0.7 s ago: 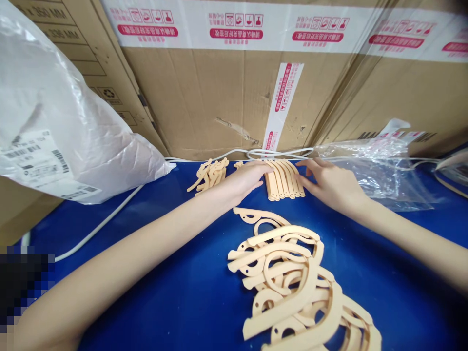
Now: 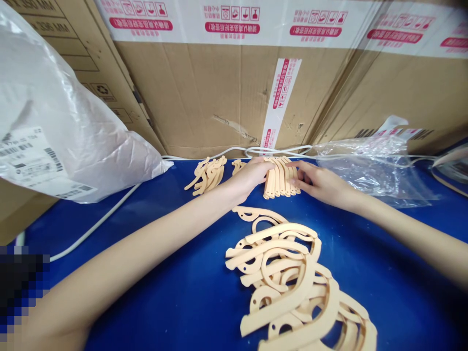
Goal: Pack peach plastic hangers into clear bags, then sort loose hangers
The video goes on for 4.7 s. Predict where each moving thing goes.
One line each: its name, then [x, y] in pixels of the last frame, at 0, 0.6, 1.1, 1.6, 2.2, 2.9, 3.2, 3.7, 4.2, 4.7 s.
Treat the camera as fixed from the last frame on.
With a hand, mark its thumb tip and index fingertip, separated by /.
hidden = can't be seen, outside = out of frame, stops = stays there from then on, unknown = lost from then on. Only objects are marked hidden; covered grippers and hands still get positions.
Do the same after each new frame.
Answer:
peach folding hanger: [294, 257] [294, 257] [294, 257] [294, 257] [295, 253] [333, 199] [325, 204] [343, 182] [288, 157] [277, 168]
small peach hanger clip: hidden hidden hidden hidden hidden hidden hidden [206, 164] [192, 179] [192, 179]
left hand: [276, 167]/[282, 165] [286, 199]/[296, 187] [283, 162]/[288, 163] [284, 164]/[289, 161] [275, 182]/[276, 180] [271, 166]/[277, 188] [273, 174]/[271, 208] [217, 145]/[214, 164] [254, 146]/[272, 182] [289, 173]/[286, 180]
right hand: [290, 180]/[285, 169] [291, 181]/[286, 173] [295, 174]/[291, 162] [297, 176]/[295, 161] [281, 241]/[271, 236] [325, 172]/[322, 166] [297, 181]/[295, 186] [299, 161]/[297, 175] [323, 120]/[334, 115] [298, 160]/[300, 158]

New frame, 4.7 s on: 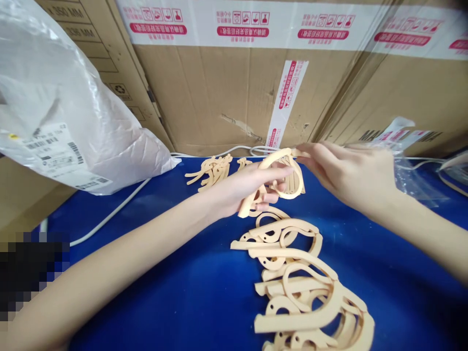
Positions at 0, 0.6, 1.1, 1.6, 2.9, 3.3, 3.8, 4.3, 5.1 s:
peach folding hanger: [282, 166] [283, 168] [255, 170] [253, 174] [267, 161] [270, 155] [279, 139] [330, 163] [284, 138]
peach hanger hook: hidden hidden hidden hidden hidden hidden hidden [266, 159] [253, 178]
left hand: [294, 169]/[290, 176] [303, 186]/[295, 185] [276, 167]/[275, 161] [272, 169]/[273, 166] [270, 126]/[271, 156] [279, 146]/[260, 157] [267, 138]/[260, 163] [264, 149]/[263, 159] [263, 153]/[269, 156]
right hand: [303, 158]/[304, 156] [308, 160]/[302, 166] [279, 157]/[283, 157] [279, 158]/[279, 152] [277, 149]/[275, 175] [277, 152]/[275, 158] [295, 145]/[288, 139] [307, 133]/[301, 144] [301, 138]/[302, 134]

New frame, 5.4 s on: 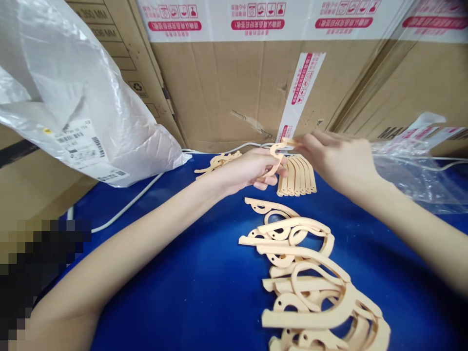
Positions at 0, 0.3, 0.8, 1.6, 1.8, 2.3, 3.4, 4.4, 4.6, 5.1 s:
peach folding hanger: [322, 281] [322, 281] [322, 281] [322, 281] [322, 281] [322, 281] [322, 281] [336, 253] [343, 227] [391, 205]
curved peach hanger arm: hidden hidden [315, 134] [302, 173] [304, 174] [311, 172] [311, 172] hidden hidden hidden
left hand: [282, 163]/[285, 165] [278, 156]/[283, 166] [240, 138]/[242, 149] [249, 150]/[241, 141] [278, 190]/[277, 170] [279, 197]/[280, 185] [284, 234]/[266, 218] [297, 195]/[296, 199] [294, 178]/[287, 202] [254, 150]/[250, 164]
right hand: [302, 145]/[299, 147] [306, 157]/[294, 155] [311, 132]/[308, 145] [303, 181]/[298, 180] [303, 182]/[297, 183] [313, 180]/[314, 174] [296, 227]/[297, 215] [320, 209]/[332, 216] [321, 199]/[320, 194] [317, 160]/[318, 182]

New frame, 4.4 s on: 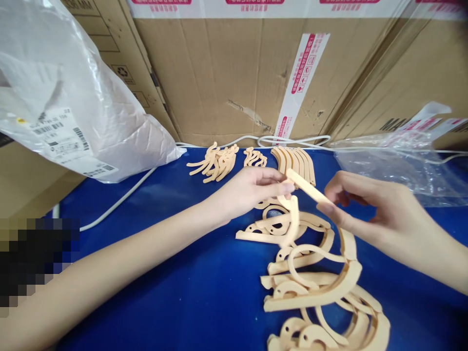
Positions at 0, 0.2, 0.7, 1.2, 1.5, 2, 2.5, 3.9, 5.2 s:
peach folding hanger: [336, 249] [344, 222] [395, 199] [326, 172] [260, 137] [264, 157] [260, 165] [294, 143] [336, 152]
left hand: [296, 190]/[295, 194] [294, 171]/[286, 197] [251, 142]/[247, 158] [243, 122]/[244, 148] [265, 145]/[267, 140] [278, 169]/[282, 166] [285, 154]/[282, 152] [295, 115]/[291, 135] [280, 132]/[267, 144]
right hand: [321, 204]/[333, 211] [323, 193]/[321, 188] [319, 151]/[319, 175] [335, 106]/[330, 111] [316, 127]/[325, 113] [293, 146]/[296, 160] [304, 149]/[303, 155] [286, 134]/[287, 152] [313, 136]/[310, 151]

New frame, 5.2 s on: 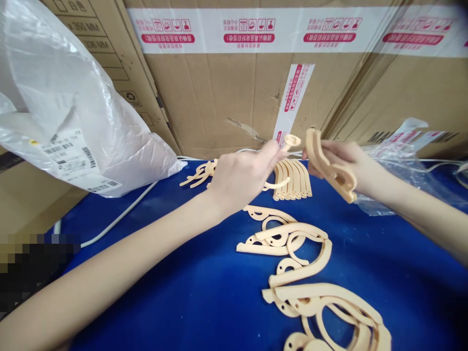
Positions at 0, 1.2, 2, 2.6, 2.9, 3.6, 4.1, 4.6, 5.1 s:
peach folding hanger: [328, 166] [287, 177] hidden hidden hidden hidden hidden hidden hidden
peach folding hanger: [306, 249] [306, 249] [306, 249] [306, 249] [306, 249] [317, 208] [350, 197] [355, 196] [275, 162]
peach hanger hook: [282, 164] hidden [243, 177] [243, 177] [243, 177] hidden hidden hidden hidden
curved peach hanger arm: hidden hidden [316, 163] [306, 178] [305, 175] hidden hidden hidden hidden
left hand: [275, 149]/[264, 158] [295, 165]/[295, 182] [216, 158]/[213, 162] [226, 159]/[216, 161] [231, 156]/[215, 150] [294, 172]/[287, 189] [260, 175]/[257, 171] [246, 151]/[241, 151] [284, 186]/[289, 167]
right hand: [305, 153]/[304, 164] [306, 174]/[304, 178] [317, 168]/[316, 167] [310, 184]/[300, 182] [301, 207]/[293, 201] [309, 177]/[307, 171] [310, 163]/[312, 177] [347, 130]/[340, 132] [311, 162]/[323, 158]

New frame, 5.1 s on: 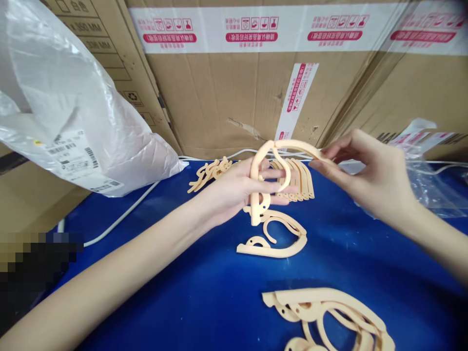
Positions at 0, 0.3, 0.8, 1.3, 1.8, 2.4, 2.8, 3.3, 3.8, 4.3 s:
peach folding hanger: [276, 164] [275, 177] [262, 178] [268, 176] [269, 176] [300, 167] [305, 143] [355, 182] [287, 151] [285, 171]
curved peach hanger arm: hidden hidden [311, 154] [314, 177] [308, 179] [308, 179] [308, 179] [308, 179] [308, 179] hidden
left hand: [286, 189]/[291, 169] [297, 197]/[302, 188] [283, 182]/[280, 177] [288, 181]/[288, 170] [289, 176]/[290, 170] [299, 133]/[289, 163] [282, 132]/[260, 163] [259, 159]/[254, 170] [275, 148]/[277, 164] [282, 160]/[279, 180]
right hand: [313, 164]/[326, 160] [313, 172]/[305, 169] [308, 161]/[313, 156] [304, 164]/[305, 162] [306, 169]/[302, 165] [295, 159]/[289, 177] [311, 148]/[309, 147] [324, 136]/[315, 143] [317, 147]/[323, 141] [291, 177]/[299, 188]

